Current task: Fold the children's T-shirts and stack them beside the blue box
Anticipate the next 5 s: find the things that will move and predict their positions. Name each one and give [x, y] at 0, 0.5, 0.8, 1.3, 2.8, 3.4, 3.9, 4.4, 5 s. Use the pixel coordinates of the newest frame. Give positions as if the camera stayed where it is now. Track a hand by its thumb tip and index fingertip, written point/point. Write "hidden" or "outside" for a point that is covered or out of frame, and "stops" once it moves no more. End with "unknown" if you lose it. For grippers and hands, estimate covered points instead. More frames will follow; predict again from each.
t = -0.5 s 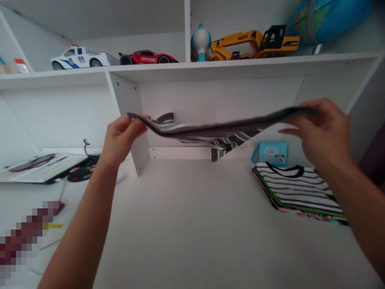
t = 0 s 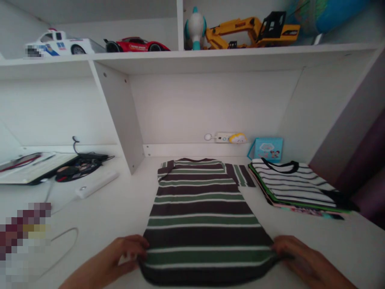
left hand: [137, 260]/[147, 252] [181, 183]/[185, 178] [175, 180]/[172, 173] [157, 174]/[152, 169] [151, 173]/[148, 169] [153, 172]/[151, 168] [175, 179]/[173, 171] [176, 176]/[174, 169] [175, 165]/[173, 163]
right hand: [279, 258]/[269, 250] [230, 188]/[225, 184] [221, 187]/[222, 178] [221, 187]/[223, 179] [222, 187]/[224, 178] [225, 176]/[225, 172] [217, 166]/[220, 161] [202, 177]/[205, 168] [185, 261]/[181, 236]

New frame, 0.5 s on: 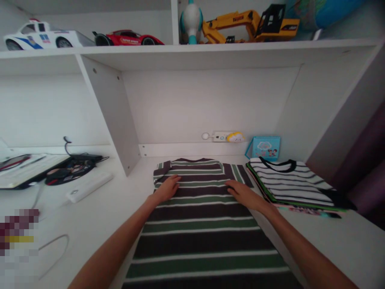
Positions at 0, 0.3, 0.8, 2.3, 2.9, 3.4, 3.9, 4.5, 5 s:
green and dark brown striped T-shirt: [200, 210] [200, 210] [197, 205] [197, 203] [197, 200] [197, 200] [197, 200] [197, 200] [197, 204]
left hand: [179, 185]/[182, 179] [172, 181]/[170, 174] [153, 175]/[148, 170] [146, 174]/[144, 170] [149, 173]/[147, 169] [173, 180]/[171, 172] [174, 176]/[172, 169] [172, 166]/[170, 163] [148, 172]/[144, 171]
right hand: [229, 189]/[223, 185] [220, 187]/[221, 178] [219, 188]/[221, 179] [220, 188]/[222, 178] [223, 177]/[224, 171] [215, 166]/[218, 161] [200, 178]/[203, 168] [182, 268]/[179, 240] unknown

